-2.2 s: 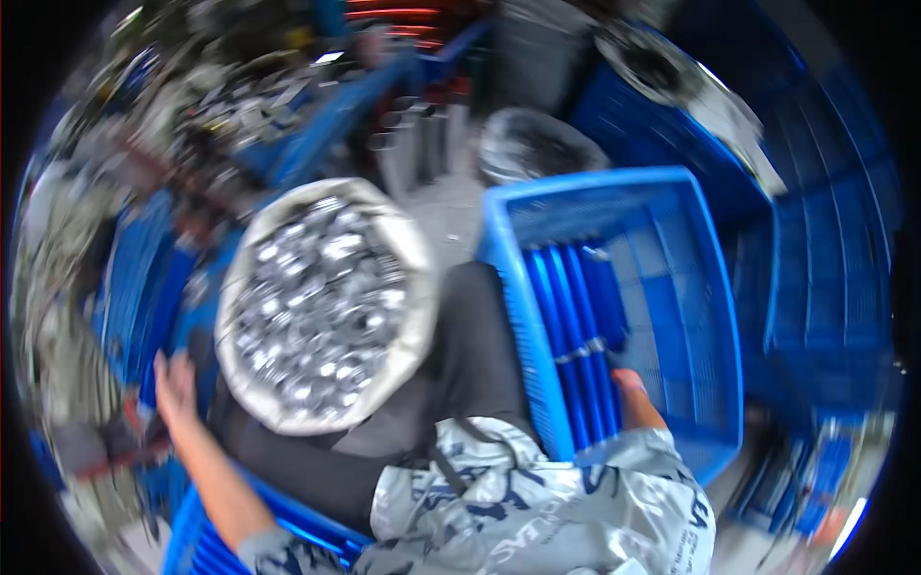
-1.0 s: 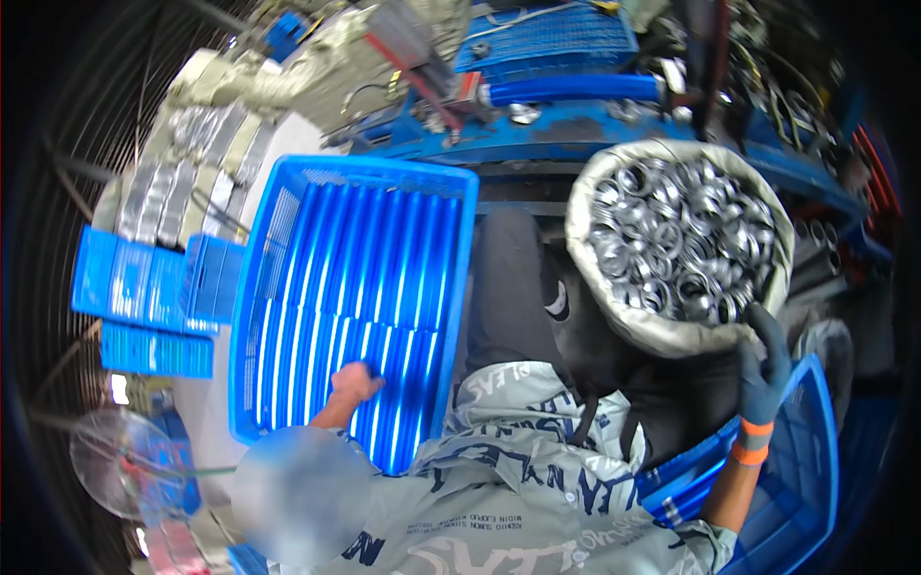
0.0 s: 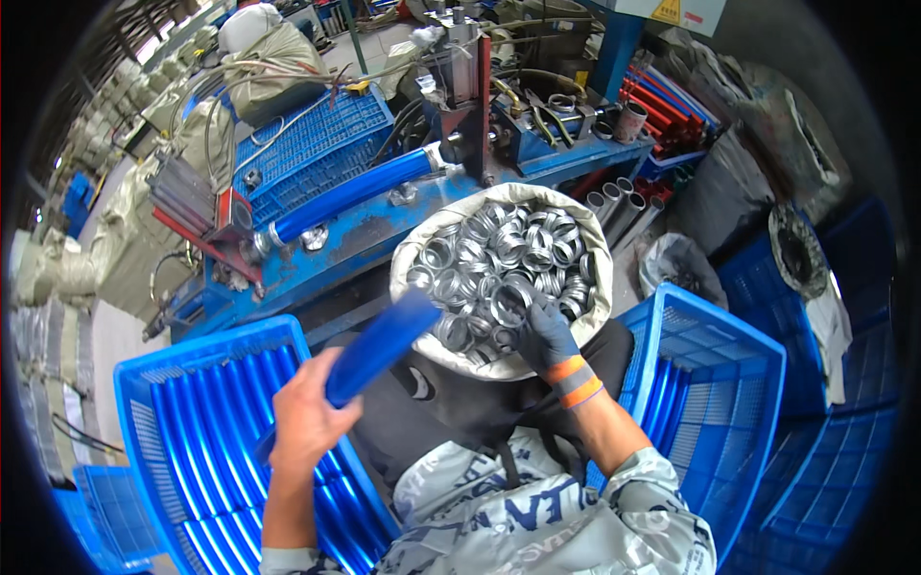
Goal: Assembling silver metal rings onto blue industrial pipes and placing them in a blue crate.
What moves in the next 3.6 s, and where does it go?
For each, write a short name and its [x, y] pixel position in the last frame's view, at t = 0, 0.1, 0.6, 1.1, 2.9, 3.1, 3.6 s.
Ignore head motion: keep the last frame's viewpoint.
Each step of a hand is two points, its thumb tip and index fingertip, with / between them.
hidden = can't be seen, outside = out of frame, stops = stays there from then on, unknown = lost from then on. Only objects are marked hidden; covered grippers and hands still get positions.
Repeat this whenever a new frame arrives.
blue metal pipe: [353, 191] [353, 191] [353, 191] [353, 191] [345, 199] [345, 185] [706, 197]
blue metal pipe: [353, 371] [385, 366] [396, 377] [397, 375] [307, 363] [319, 344] [349, 192]
silver metal ring: [511, 302] [516, 315] [506, 331] [498, 325] [221, 417] [229, 396] [262, 239]
silver metal ring: hidden hidden hidden hidden [397, 305] [411, 291] [438, 155]
left hand: [354, 400]/[337, 355] [380, 393]/[374, 348] [387, 399]/[390, 354] [394, 394]/[393, 349] [277, 390]/[292, 364] [295, 362]/[310, 342] [337, 187]/[343, 195]
right hand: [536, 303]/[511, 284] [540, 317]/[513, 284] [508, 366]/[502, 291] [509, 343]/[495, 294] [382, 182]/[376, 165] [400, 174]/[392, 153] [663, 322]/[695, 266]

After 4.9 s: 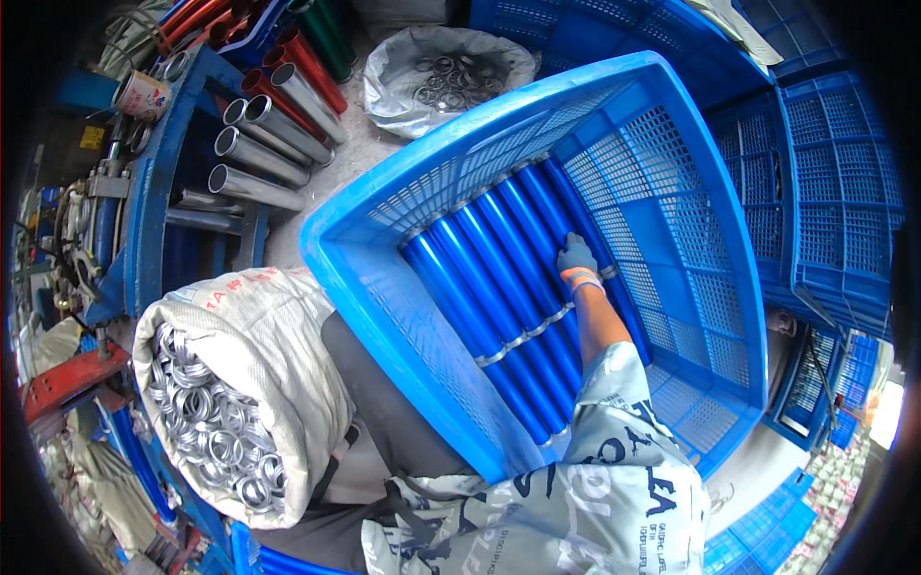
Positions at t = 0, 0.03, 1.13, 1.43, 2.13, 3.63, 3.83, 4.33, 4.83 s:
silver metal ring: hidden hidden hidden hidden hidden [238, 555] [228, 546] outside outside
silver metal ring: hidden hidden hidden hidden hidden [263, 562] [255, 554] [224, 540] [233, 562]
left hand: [375, 544]/[358, 544] [377, 546]/[360, 547] outside outside outside outside outside outside outside
right hand: [565, 250]/[572, 235] [562, 244]/[570, 230] [257, 442]/[247, 433] [269, 458]/[260, 448] [273, 440]/[262, 433] [259, 571]/[215, 535] [242, 559]/[211, 529] [233, 549]/[231, 538] [241, 574]/[207, 537]

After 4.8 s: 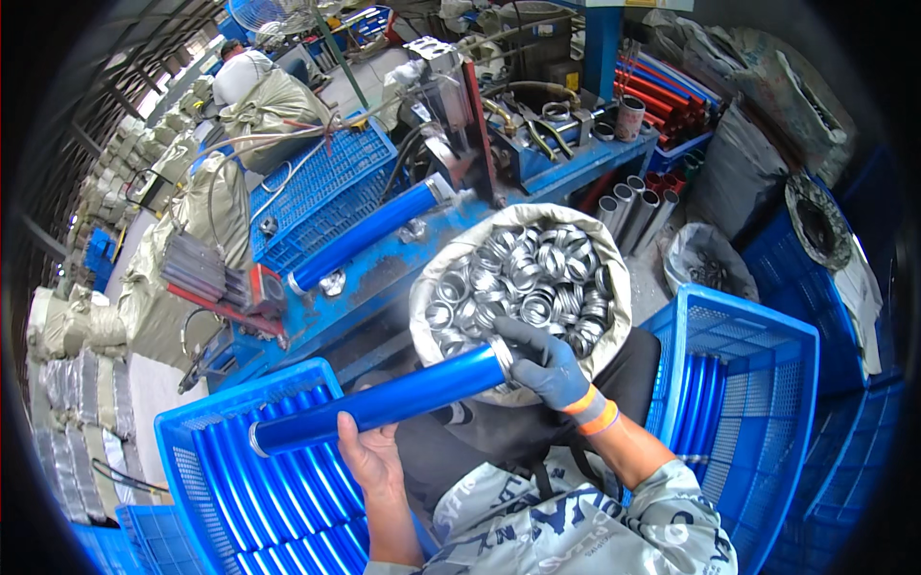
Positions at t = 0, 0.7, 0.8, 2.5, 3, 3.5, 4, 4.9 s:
blue metal pipe: [367, 233] [367, 233] [367, 233] [324, 219] [361, 222] stops
blue metal pipe: [383, 402] [334, 391] [335, 383] hidden hidden hidden hidden hidden
silver metal ring: [437, 190] [437, 190] [437, 190] [731, 360] hidden hidden hidden hidden
silver metal ring: [258, 438] [244, 436] [249, 432] hidden hidden hidden [291, 271] [291, 271]
silver metal ring: [502, 359] [410, 332] [397, 325] hidden hidden hidden [440, 178] [440, 178]
left hand: [340, 417]/[353, 391] [296, 409]/[314, 383] [290, 409]/[311, 383] [310, 235]/[328, 247] [310, 333]/[305, 335] [402, 531]/[383, 522] [313, 572]/[294, 572] [238, 537]/[210, 527]
right hand: [511, 371]/[501, 324] [434, 309]/[423, 283] [417, 275]/[410, 251] [705, 449]/[726, 447] [708, 435]/[720, 434] [721, 352]/[730, 340] [552, 341]/[539, 297] [520, 327]/[516, 310]

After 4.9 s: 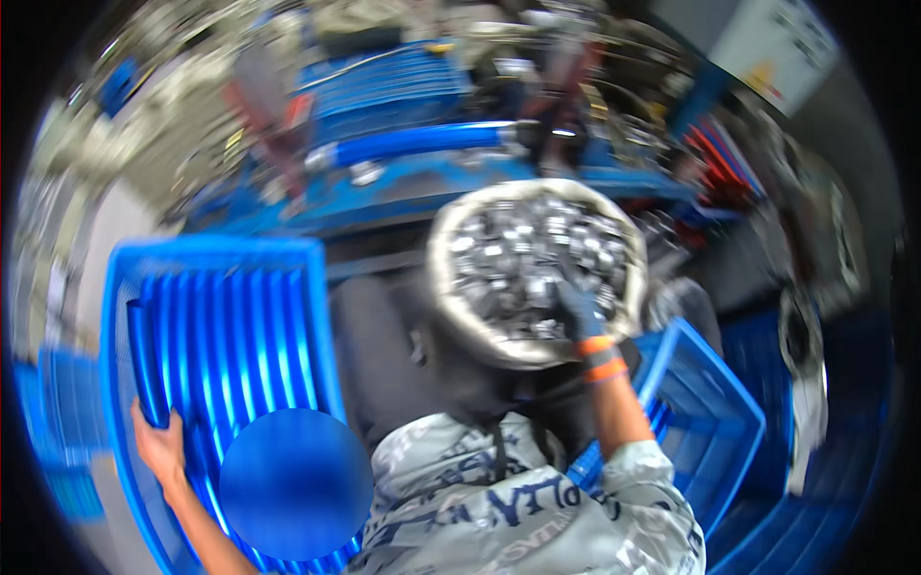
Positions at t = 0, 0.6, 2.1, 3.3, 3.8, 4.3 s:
blue metal pipe: [150, 385] [428, 320] [415, 301] [408, 284] [381, 260] [332, 252]
silver metal ring: hidden [546, 311] [258, 304] [251, 298] [254, 292] [217, 311]
silver metal ring: hidden hidden [532, 306] [519, 277] [488, 235] [447, 206]
left hand: [177, 419]/[149, 400] [393, 344]/[407, 300] [358, 306]/[375, 290] [351, 296]/[367, 276] [314, 277]/[342, 257] [287, 284]/[308, 266]
right hand: [548, 292]/[547, 278] [531, 346]/[543, 278] [528, 328]/[525, 318] [512, 307]/[516, 274] [537, 202]/[534, 182] [467, 141]/[465, 114]

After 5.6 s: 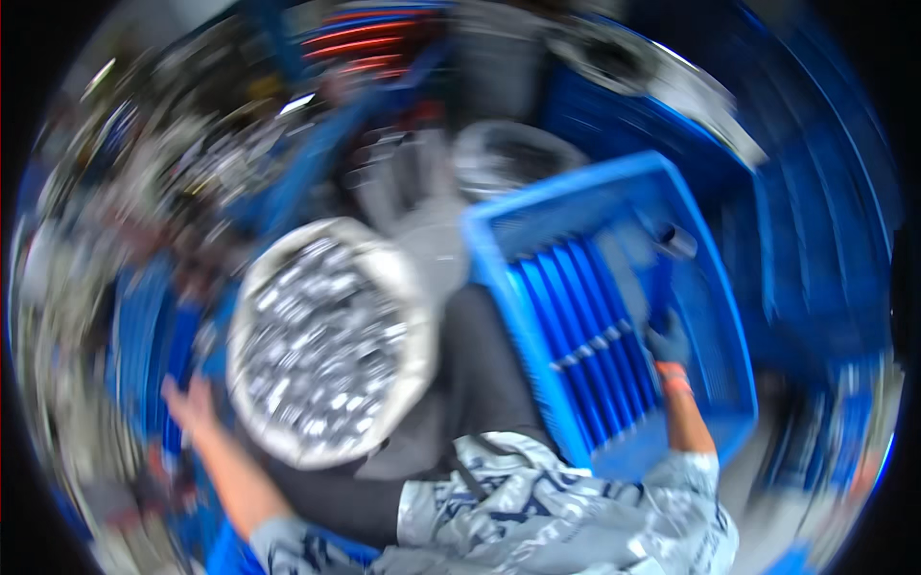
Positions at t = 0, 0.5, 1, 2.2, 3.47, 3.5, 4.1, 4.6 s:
blue metal pipe: [662, 292] [619, 280] [612, 271] hidden hidden hidden hidden hidden
blue metal pipe: [178, 377] [174, 359] stops
blue metal pipe: hidden hidden hidden outside [284, 546] [287, 542] [305, 555] [302, 543]
silver metal ring: hidden hidden hidden hidden [374, 374] [372, 378] [350, 431] [332, 428]
left hand: [157, 387]/[170, 376] [209, 409]/[212, 415] [360, 401]/[340, 400] outside [314, 567]/[270, 550] [317, 565]/[272, 546] [323, 566]/[288, 536] [321, 551]/[282, 527]
right hand: [641, 323]/[656, 305] [629, 314]/[643, 306] [606, 290]/[618, 281] [379, 385]/[336, 378] [373, 369]/[373, 363] [373, 375]/[373, 370] [378, 452]/[332, 404] [359, 434]/[308, 380]

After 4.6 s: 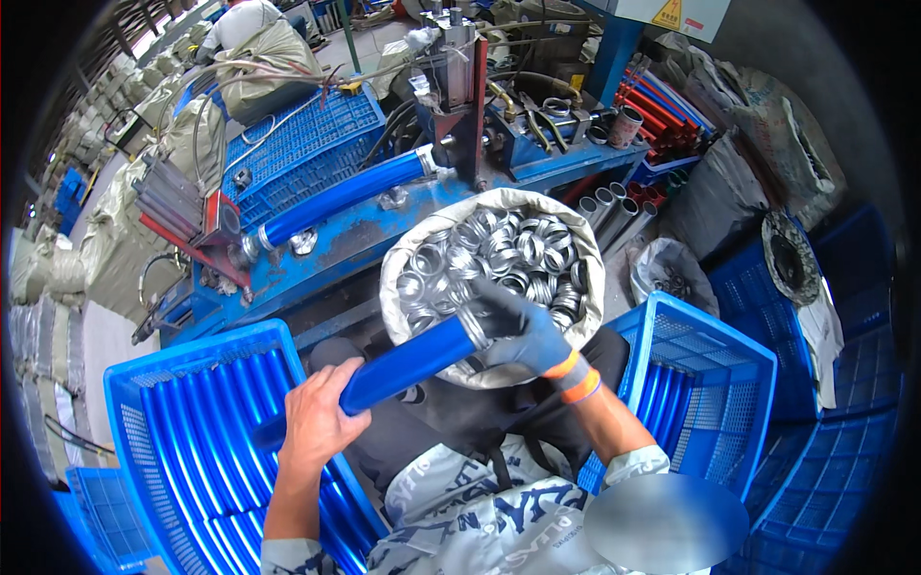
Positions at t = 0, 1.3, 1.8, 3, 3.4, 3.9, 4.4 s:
blue metal pipe: [347, 193] [347, 193] [343, 200] [763, 396] [643, 447] [570, 422] [570, 492]
blue metal pipe: [374, 381] [324, 354] [277, 351] [329, 197] [334, 188] [352, 194] [352, 194]
silver metal ring: [427, 160] [427, 160] hidden [826, 375] [671, 396] hidden hidden
silver metal ring: [473, 326] [210, 400] [196, 415] hidden hidden hidden hidden
silver metal ring: hidden [433, 310] [375, 292] [386, 163] hidden hidden hidden
left hand: [362, 406]/[356, 361] [289, 370]/[306, 344] [260, 372]/[279, 346] [315, 195]/[331, 196] [330, 190]/[330, 203] [299, 266]/[294, 261] [460, 325]/[460, 306]
right hand: [492, 343]/[484, 284] [451, 333]/[433, 280] [402, 178]/[396, 148] [716, 413]/[732, 408] [622, 484]/[641, 482] [565, 419]/[584, 414] [555, 521]/[577, 515]

